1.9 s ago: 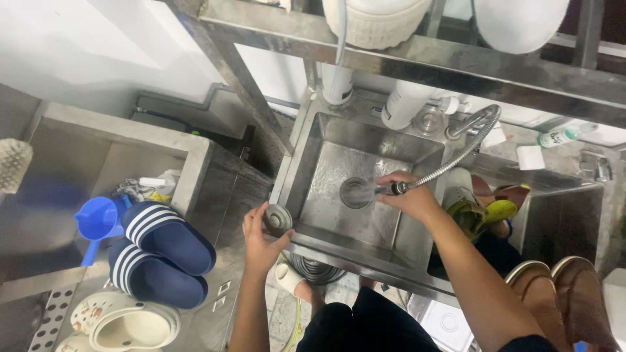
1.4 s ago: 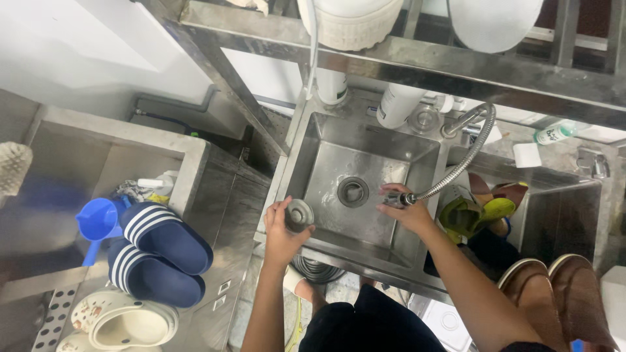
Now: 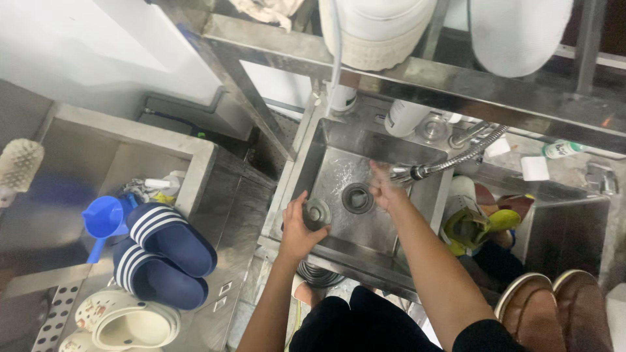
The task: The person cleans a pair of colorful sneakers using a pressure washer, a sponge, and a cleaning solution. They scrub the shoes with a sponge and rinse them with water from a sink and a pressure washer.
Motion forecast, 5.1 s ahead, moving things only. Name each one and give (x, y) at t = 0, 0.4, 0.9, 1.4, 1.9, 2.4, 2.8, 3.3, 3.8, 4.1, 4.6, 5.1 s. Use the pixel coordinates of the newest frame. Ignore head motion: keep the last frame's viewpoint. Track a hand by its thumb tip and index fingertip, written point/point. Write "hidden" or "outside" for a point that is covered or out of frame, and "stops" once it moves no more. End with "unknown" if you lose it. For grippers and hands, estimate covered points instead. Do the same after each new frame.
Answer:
round metal sink drain stopper: (315, 213) (357, 204) (397, 191) (381, 183) (360, 202) (346, 192) (347, 192) (348, 189) (348, 194) (358, 192) stops
left hand: (328, 229)/(305, 192) (368, 223)/(348, 183) (394, 167)/(399, 168) (369, 178)/(368, 170) (296, 215)/(293, 206) (284, 222)/(281, 215) (287, 222)/(283, 213) (289, 222)/(285, 213) (289, 225)/(285, 216) (319, 223)/(321, 221) (371, 151)/(380, 157) (373, 182)/(373, 167)
right hand: (374, 164)/(379, 170) (369, 210)/(364, 211) (401, 200)/(399, 196) (392, 191)/(393, 181) (371, 207)/(374, 200) (343, 215)/(341, 194) (345, 217)/(343, 196) (346, 216)/(345, 192) (349, 217)/(355, 189) (383, 162)/(380, 171) (398, 196)/(392, 197) (405, 250)/(404, 228)

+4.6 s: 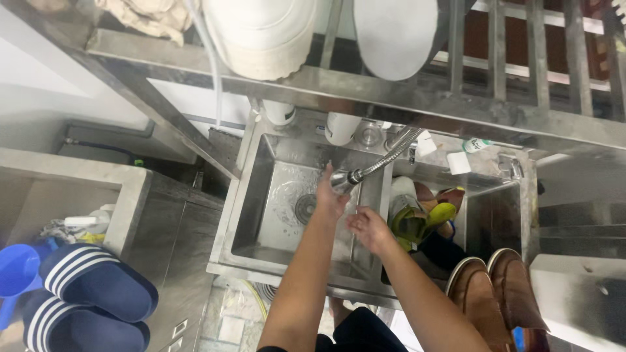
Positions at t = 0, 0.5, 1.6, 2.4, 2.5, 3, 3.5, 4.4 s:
teal, mint and coral sneaker: hidden hidden (582, 333) outside outside outside outside outside
left hand: (329, 166)/(339, 171) (332, 199)/(330, 183) outside outside outside outside outside outside
right hand: (360, 208)/(355, 210) (372, 263)/(369, 240) outside outside outside outside outside outside

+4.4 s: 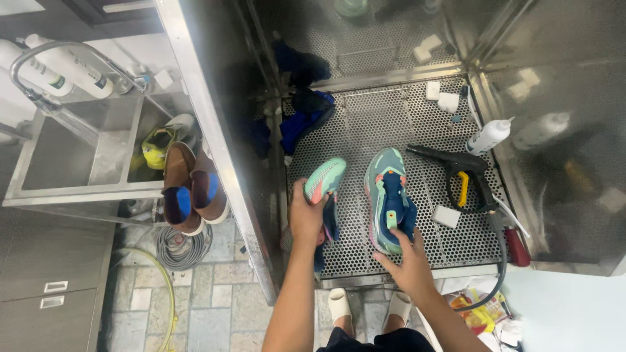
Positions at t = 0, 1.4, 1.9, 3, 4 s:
teal, mint and coral sneaker: (388, 200) (367, 125) stops
small white sponge: (446, 216) (402, 231) (393, 234) (394, 218) (386, 216)
left hand: (327, 195)/(306, 179) (356, 225)/(367, 190) (370, 236)/(369, 190) (373, 227)/(371, 189) (371, 230)/(364, 188)
right hand: (379, 256)/(394, 233) (399, 228)/(403, 215) (392, 225)/(394, 215) (396, 208)/(397, 193) (385, 209)/(386, 202)

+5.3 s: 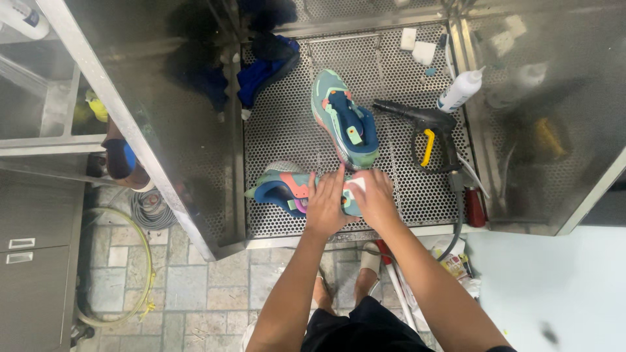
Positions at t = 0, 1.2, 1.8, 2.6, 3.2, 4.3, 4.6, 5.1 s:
teal, mint and coral sneaker: (308, 193) (315, 192) (319, 192) (316, 190) (328, 197) (328, 208) (336, 215) (333, 211)
small white sponge: (356, 185) (384, 209) (367, 180) (379, 198) (402, 212) (392, 229) (398, 218) (401, 220)
left hand: (358, 220)/(340, 164) (355, 218)/(347, 174) (361, 220)/(344, 172) (354, 225)/(358, 183) (351, 243)/(367, 198) (341, 236)/(363, 201) (354, 233)/(354, 214) (330, 220)/(331, 212)
right hand: (351, 187)/(356, 178) (380, 206)/(382, 199) (359, 181)/(360, 177) (375, 197)/(373, 191) (396, 219)/(403, 201) (387, 235)/(397, 218) (398, 219)/(399, 209) (403, 218)/(404, 208)

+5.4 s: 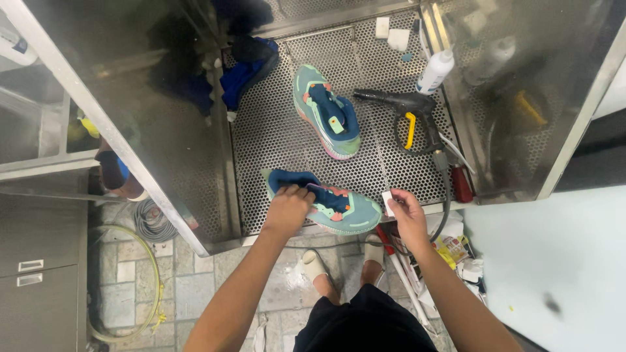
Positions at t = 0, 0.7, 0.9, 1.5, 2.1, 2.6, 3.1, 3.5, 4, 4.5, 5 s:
teal, mint and coral sneaker: (323, 202) (314, 209) (309, 209) (304, 205) (308, 206) (315, 203) (312, 204) (314, 202) (313, 205) (318, 206) (318, 210)
small white sponge: (389, 203) (375, 188) (378, 189) (335, 211) (362, 197) (329, 211) (340, 208) (345, 205) (370, 196) (380, 190) (361, 198)
left hand: (316, 209)/(308, 199) (340, 232)/(317, 189) (329, 234)/(323, 195) (329, 222)/(318, 185) (326, 224)/(322, 185) (324, 210)/(329, 179) (336, 219)/(313, 178) (334, 222)/(308, 176) (329, 224)/(310, 176) (337, 225)/(313, 176) (302, 241)/(277, 191)
right hand: (390, 201)/(390, 191) (370, 192)/(372, 179) (370, 193)/(374, 180) (338, 216)/(340, 201) (354, 200)/(358, 188) (333, 217)/(335, 204) (336, 216)/(338, 203) (340, 209)/(343, 197) (362, 203)/(361, 191) (374, 192)/(377, 182) (355, 197)/(358, 184)

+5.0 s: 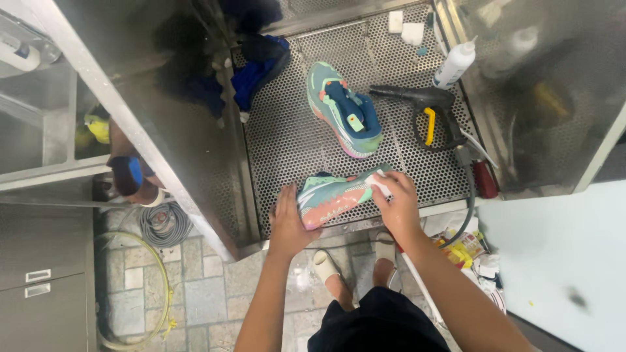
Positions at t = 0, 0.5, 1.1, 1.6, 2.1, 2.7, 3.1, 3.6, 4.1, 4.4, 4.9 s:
teal, mint and coral sneaker: (335, 198) (341, 191) (335, 188) (305, 190) (306, 190) (309, 188) (311, 186) (308, 184) (307, 185) (305, 183) (299, 181)
small white sponge: (379, 185) (307, 216) (335, 196) (317, 211) (309, 213) (316, 205) (304, 222) (325, 197) (321, 212) (322, 206) (328, 187)
left hand: (320, 230)/(293, 181) (313, 221)/(301, 183) (324, 227)/(301, 185) (315, 224)/(294, 192) (318, 223)/(293, 190) (321, 221)/(296, 191) (317, 216)/(298, 186) (319, 222)/(299, 190) (322, 223)/(303, 190) (320, 223)/(304, 189) (321, 215)/(304, 183)
right hand: (373, 184)/(376, 171) (306, 226)/(304, 212) (331, 205)/(331, 190) (313, 223)/(310, 208) (312, 223)/(303, 212) (317, 214)/(312, 201) (314, 224)/(305, 213) (319, 212)/(312, 201) (319, 222)/(310, 210) (318, 216)/(309, 205) (327, 197)/(324, 186)

